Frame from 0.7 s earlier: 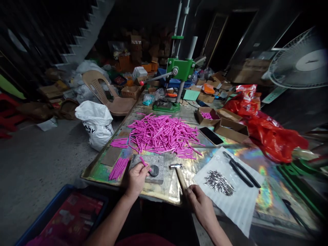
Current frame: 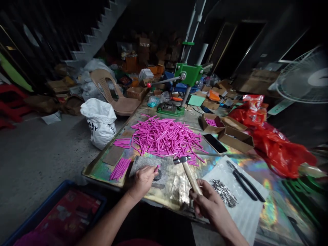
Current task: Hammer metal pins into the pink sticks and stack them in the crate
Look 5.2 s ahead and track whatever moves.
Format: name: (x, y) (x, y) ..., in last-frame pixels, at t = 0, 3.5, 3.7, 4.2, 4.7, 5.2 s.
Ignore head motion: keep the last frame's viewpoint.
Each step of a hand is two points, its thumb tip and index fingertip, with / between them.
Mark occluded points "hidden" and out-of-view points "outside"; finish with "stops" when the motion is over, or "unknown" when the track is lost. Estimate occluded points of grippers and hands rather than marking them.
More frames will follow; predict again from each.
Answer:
wooden-handled hammer: (189, 175) (182, 184) (185, 187) stops
pink stick: hidden (145, 162) (162, 181) (173, 193) (172, 195) (172, 197)
left hand: (156, 171)/(158, 176) (147, 161)/(147, 165) (166, 181)/(164, 181) (180, 196)/(176, 199) (180, 198)/(175, 199) (180, 201)/(177, 203)
right hand: (191, 191)/(193, 188) (187, 197)/(183, 193) (173, 197)/(169, 204) (192, 199)/(189, 207) (204, 187)/(204, 188) (208, 193)/(205, 194)

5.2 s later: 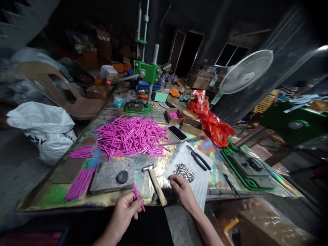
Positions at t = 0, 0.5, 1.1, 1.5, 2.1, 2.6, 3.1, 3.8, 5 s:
wooden-handled hammer: (155, 183) (155, 183) (155, 183) (155, 183) (155, 183) (155, 183) (155, 183) (155, 183) (144, 174)
pink stick: (138, 197) (141, 200) (131, 196) (126, 193) (129, 195) (130, 196) (118, 192) (111, 176) (121, 174)
small metal pin: (169, 179) (158, 189) (140, 206) (139, 205) (140, 205) hidden hidden hidden hidden
left hand: (145, 198)/(144, 201) (146, 200)/(146, 207) (135, 194)/(136, 197) (131, 192)/(131, 193) (133, 196)/(134, 197) (133, 194)/(134, 197) (122, 190)/(124, 192) (115, 176)/(115, 177) (118, 177)/(121, 185)
right hand: (171, 180)/(170, 182) (146, 195)/(150, 204) (141, 199)/(147, 208) (140, 202)/(144, 212) (141, 201)/(142, 211) (140, 201)/(142, 211) (136, 200)/(139, 210) (144, 204)/(147, 215) (150, 189)/(147, 173)

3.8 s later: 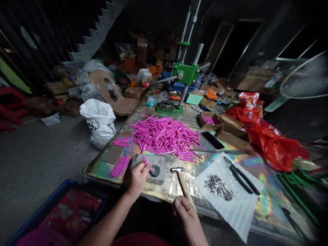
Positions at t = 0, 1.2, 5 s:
wooden-handled hammer: (183, 184) (181, 171) (187, 176)
pink stick: (148, 165) (155, 165) hidden
left hand: (152, 166)/(151, 167) (153, 167)/(155, 175) unknown
right hand: (175, 200)/(176, 211) (187, 187)/(184, 171) (197, 194)/(190, 188)

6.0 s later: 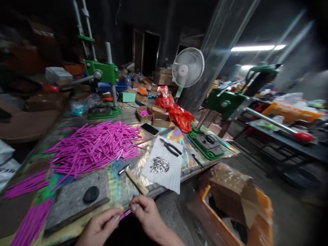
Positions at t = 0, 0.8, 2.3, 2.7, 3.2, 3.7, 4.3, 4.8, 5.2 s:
pink stick: (122, 217) (118, 211) (116, 213) (113, 211) (101, 213) (100, 216) (102, 216) (67, 214) (65, 207)
small metal pin: hidden hidden hidden hidden (120, 215) (117, 221) hidden hidden hidden
right hand: (132, 207)/(131, 213) (134, 202)/(134, 210) (152, 173)/(152, 175) (149, 175)/(149, 180) (122, 215)/(125, 215) (118, 219)/(122, 218) (117, 216)/(121, 205) (122, 209)/(121, 209) (124, 210)/(125, 210)

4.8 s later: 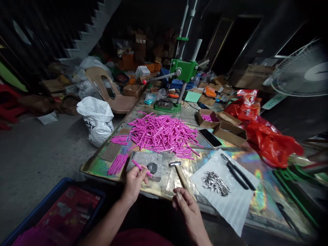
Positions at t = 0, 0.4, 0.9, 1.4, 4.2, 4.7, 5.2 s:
pink stick: (142, 168) (143, 163) (146, 163) (152, 163) hidden hidden hidden
left hand: (148, 169)/(147, 172) (147, 163)/(148, 165) (148, 164)/(151, 167) (153, 166)/(155, 171) (119, 158)/(119, 160) (131, 149)/(133, 150) (154, 199)/(155, 207)
right hand: (177, 193)/(173, 193) (178, 196)/(175, 196) (189, 188)/(187, 189) unknown

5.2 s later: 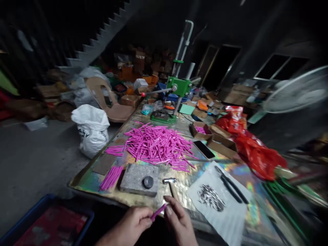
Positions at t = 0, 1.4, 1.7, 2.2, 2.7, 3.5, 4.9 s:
pink stick: (158, 212) (158, 213) (161, 214) (161, 214) (153, 201) (155, 202) (141, 175)
small metal pin: hidden hidden (181, 208) (167, 215) (165, 217) (165, 218) hidden
left hand: (150, 217)/(152, 227) (162, 218)/(161, 223) (166, 218)/(164, 222) (166, 216)/(162, 227) (159, 202)/(159, 207) (160, 203)/(160, 207) (144, 176)/(144, 178)
right hand: (167, 208)/(163, 205) (200, 197)/(200, 201) (183, 205)/(185, 213) (168, 213)/(171, 223) (167, 213)/(169, 228) (166, 212)/(166, 225) (180, 208)/(179, 220)

